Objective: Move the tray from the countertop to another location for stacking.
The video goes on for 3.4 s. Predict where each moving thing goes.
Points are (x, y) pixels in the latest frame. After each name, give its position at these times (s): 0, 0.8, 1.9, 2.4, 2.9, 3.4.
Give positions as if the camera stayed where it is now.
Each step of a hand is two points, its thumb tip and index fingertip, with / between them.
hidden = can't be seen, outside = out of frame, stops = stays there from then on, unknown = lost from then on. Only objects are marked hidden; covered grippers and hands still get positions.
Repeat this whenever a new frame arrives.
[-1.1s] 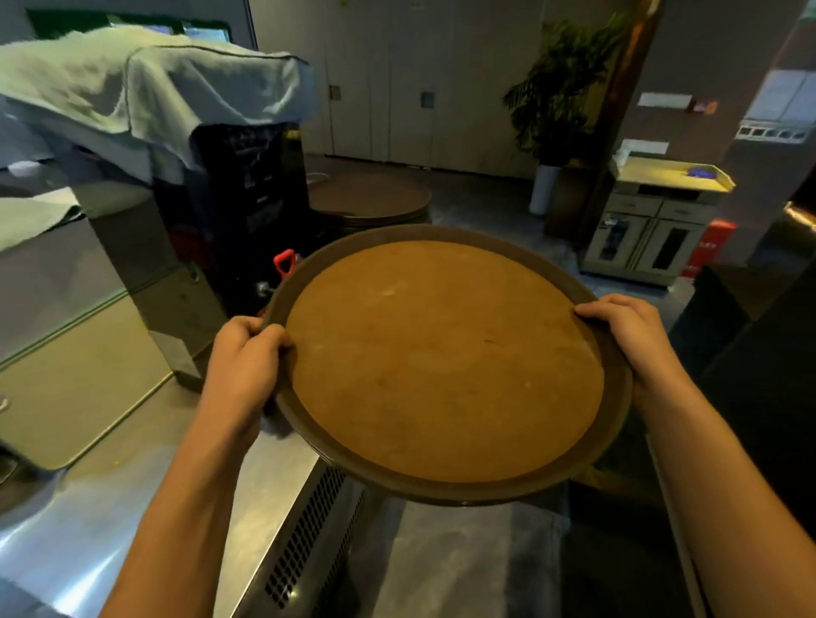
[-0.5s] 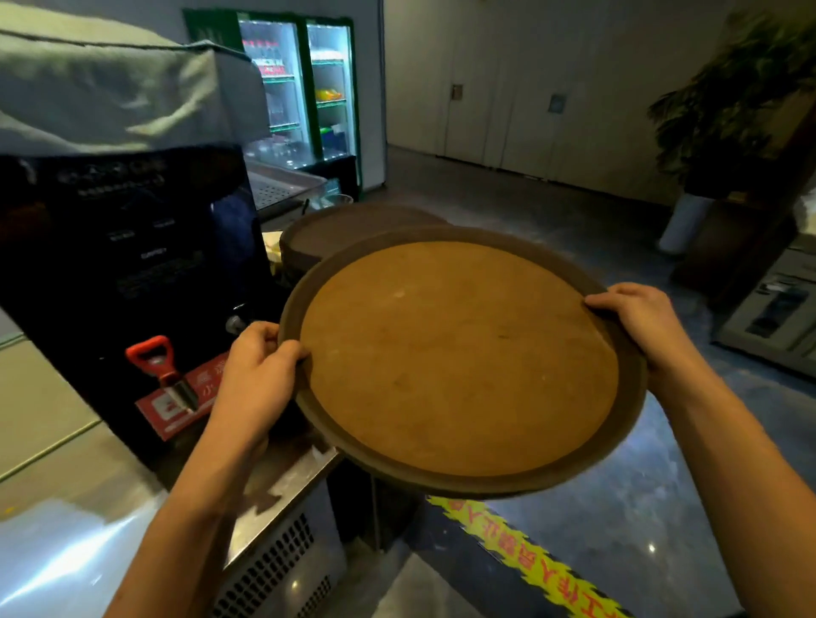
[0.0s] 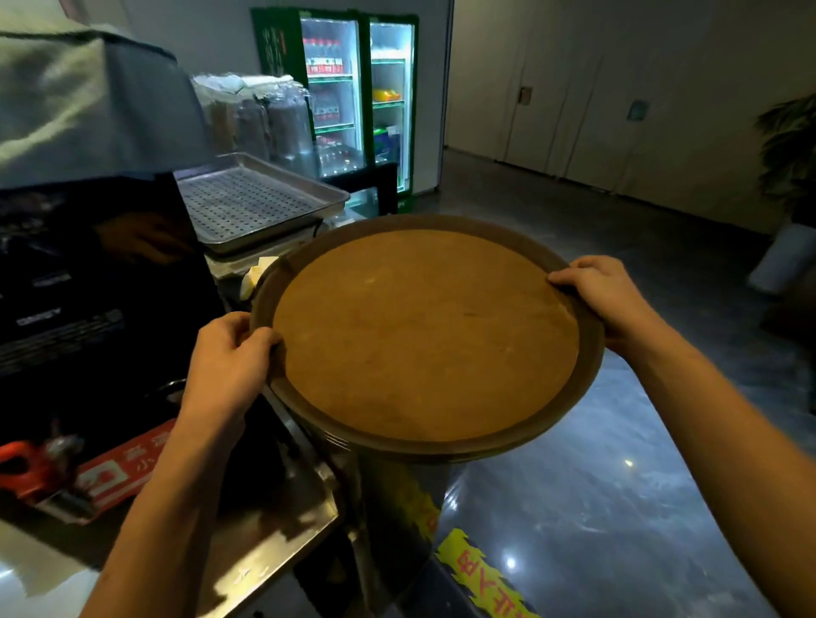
round brown serving tray: (427, 333) (392, 278) (384, 300) (384, 296) (382, 294) (378, 287)
left hand: (277, 324)/(290, 326) (293, 290)/(299, 291) (282, 299)/(276, 295) (283, 299)/(277, 299) (276, 303)/(252, 285) (298, 284)/(284, 262)
right hand: (544, 269)/(547, 280) (457, 232)/(466, 240) (452, 250)/(462, 259) (456, 244)/(462, 255) (453, 239)/(452, 250) (478, 255)/(469, 254)

